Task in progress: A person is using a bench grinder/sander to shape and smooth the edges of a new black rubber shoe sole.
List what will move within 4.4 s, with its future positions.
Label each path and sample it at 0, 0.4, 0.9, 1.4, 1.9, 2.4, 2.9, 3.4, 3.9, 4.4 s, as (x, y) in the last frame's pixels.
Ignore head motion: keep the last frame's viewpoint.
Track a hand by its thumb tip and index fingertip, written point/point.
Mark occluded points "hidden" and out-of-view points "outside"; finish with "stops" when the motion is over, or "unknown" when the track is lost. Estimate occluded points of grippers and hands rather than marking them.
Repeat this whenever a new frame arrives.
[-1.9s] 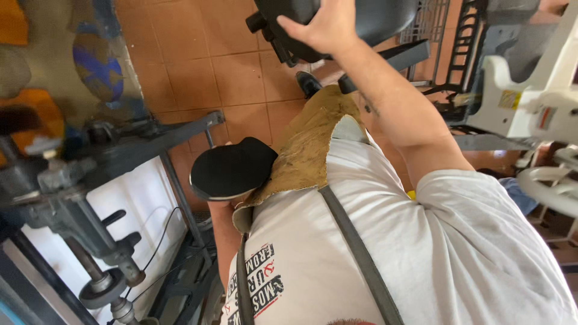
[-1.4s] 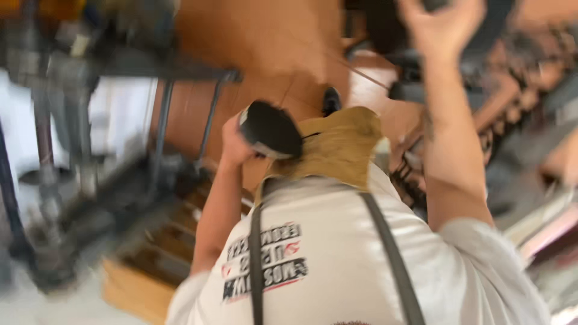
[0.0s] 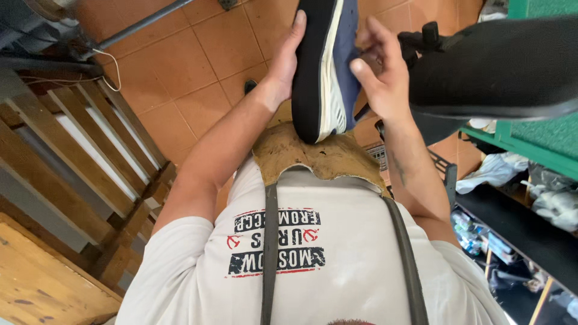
navy sneaker with black rubber sole: (325, 65) (351, 64) (373, 69) (382, 79) (394, 90) (396, 88) (395, 88) (395, 90) (397, 86) (396, 84)
left hand: (304, 20)/(328, 23) (338, 20)/outside (350, 29)/outside (353, 41)/outside (365, 54)/outside (364, 57)/outside (364, 56)/outside (365, 55)/outside (366, 45)/outside (365, 35)/outside
right hand: (356, 70)/(371, 27) (367, 60)/(376, 18) (374, 68)/(408, 1) (381, 76)/(400, 9) (394, 89)/(404, 19) (397, 93)/(406, 18) (396, 93)/(407, 20) (397, 91)/(407, 22) (401, 80)/(400, 25) (404, 69)/(398, 25)

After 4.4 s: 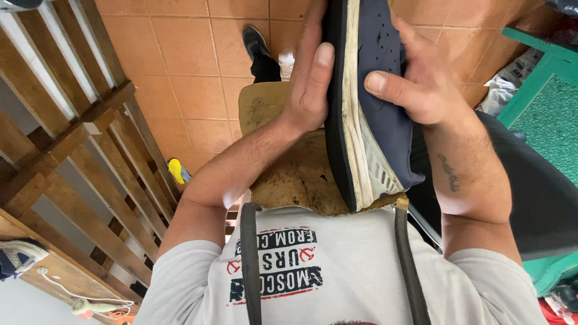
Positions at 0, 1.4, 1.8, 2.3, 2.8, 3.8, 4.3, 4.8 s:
navy sneaker with black rubber sole: (368, 97) (371, 100) (377, 90) (360, 82) (357, 81) (362, 83) stops
left hand: (324, 53)/outside (328, 58)/(329, 6) (340, 63)/(340, 10) (324, 92)/(337, 13) (323, 91)/(337, 9) (326, 85)/(335, 6) (330, 79)/(335, 5) (333, 72)/(333, 2)
right hand: (372, 83)/(363, 29) (374, 89)/(366, 33) (376, 90)/(384, 18) (343, 119)/(379, 17) (343, 121)/(378, 15) (350, 115)/(376, 13) (356, 109)/(368, 21) (360, 104)/(359, 34)

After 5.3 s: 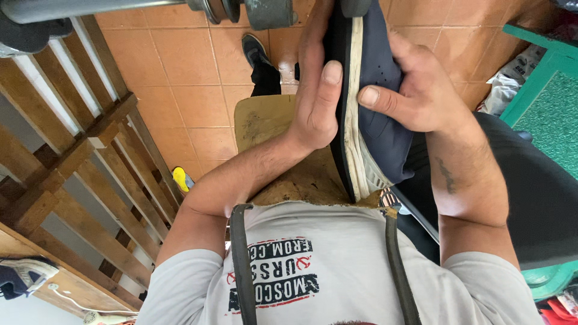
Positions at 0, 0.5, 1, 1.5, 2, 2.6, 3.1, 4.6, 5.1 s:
navy sneaker with black rubber sole: (365, 92) (368, 95) (368, 95) (369, 96) (368, 99) (366, 89) (358, 83) (364, 81) (366, 80)
left hand: (331, 73)/(328, 10) (335, 73)/(328, 13) (333, 74)/(326, 14) (334, 72)/(324, 12) (333, 72)/(325, 16) (335, 85)/(338, 24) (328, 92)/(344, 23) (329, 84)/(330, 16) (332, 77)/(329, 15)
right hand: (363, 98)/(357, 44) (369, 99)/(361, 46) (368, 99)/(360, 45) (368, 98)/(358, 41) (368, 99)/(357, 45) (358, 120)/(367, 36) (346, 124)/(379, 34) (357, 117)/(368, 28) (360, 111)/(365, 28)

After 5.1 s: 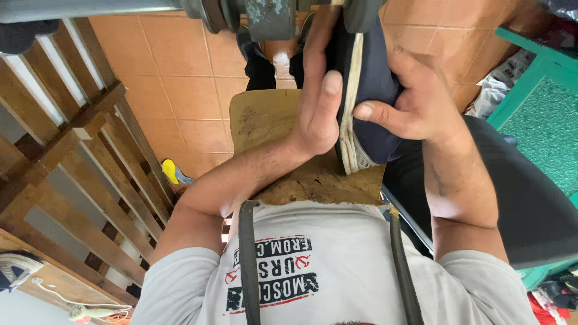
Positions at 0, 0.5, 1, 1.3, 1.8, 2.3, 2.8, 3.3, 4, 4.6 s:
navy sneaker with black rubber sole: (366, 86) (367, 85) (365, 85) (363, 84) (363, 84) (362, 85) (360, 95) (361, 108) (365, 118) (375, 112)
left hand: (333, 81)/(331, 17) (336, 75)/(333, 13) (334, 73)/(333, 12) (333, 78)/(330, 16) (336, 86)/(332, 19) (335, 79)/(331, 18) (330, 38)/(340, 0) (322, 59)/(331, 7) (324, 56)/(334, 8) (330, 34)/outside
right hand: (358, 116)/(367, 32) (361, 108)/(362, 50) (360, 106)/(360, 51) (359, 110)/(360, 54) (360, 117)/(362, 69) (362, 113)/(362, 62) (366, 69)/(357, 29) (359, 96)/(370, 20) (369, 94)/(364, 30) (377, 70)/(368, 19)

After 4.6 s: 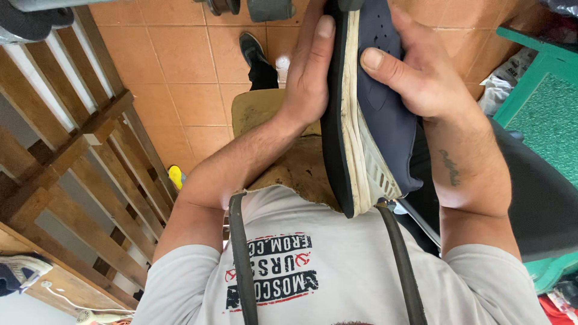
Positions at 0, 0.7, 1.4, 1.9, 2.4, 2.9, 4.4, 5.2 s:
navy sneaker with black rubber sole: (370, 104) (373, 96) (377, 92) (374, 97) (367, 107) (366, 108) (366, 94) (391, 85)
left hand: (323, 28)/outside (325, 6)/outside (324, 4)/(347, 5) (323, 12)/outside (328, 56)/(328, 1) (325, 53)/(326, 3) (323, 12)/outside (356, 52)/(378, 6)
right hand: (369, 60)/(360, 14) (372, 34)/(358, 21) (375, 19)/(363, 19) (371, 34)/(360, 25) (371, 86)/(359, 39) (370, 83)/(358, 32) (370, 38)/(356, 15) (379, 89)/(427, 12)

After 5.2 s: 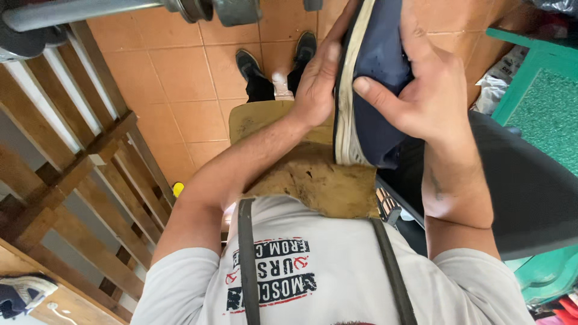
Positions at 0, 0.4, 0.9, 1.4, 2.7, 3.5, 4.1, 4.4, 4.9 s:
navy sneaker with black rubber sole: (372, 81) (372, 87) (339, 88) (340, 84) (358, 94) (361, 87) (358, 89) (354, 93) (353, 97)
left hand: (335, 52)/(353, 9) (336, 61)/(356, 20) (305, 54)/(313, 14) (299, 50)/(303, 10) (298, 38)/(301, 1) (298, 25)/outside (298, 30)/(306, 0) (298, 35)/(305, 5) (299, 41)/(297, 8)
right hand: (361, 85)/(398, 9) (358, 95)/(407, 15) (335, 88)/(345, 26) (339, 77)/(357, 7) (349, 39)/outside (348, 25)/outside (347, 31)/outside (345, 37)/outside (346, 45)/(331, 3)

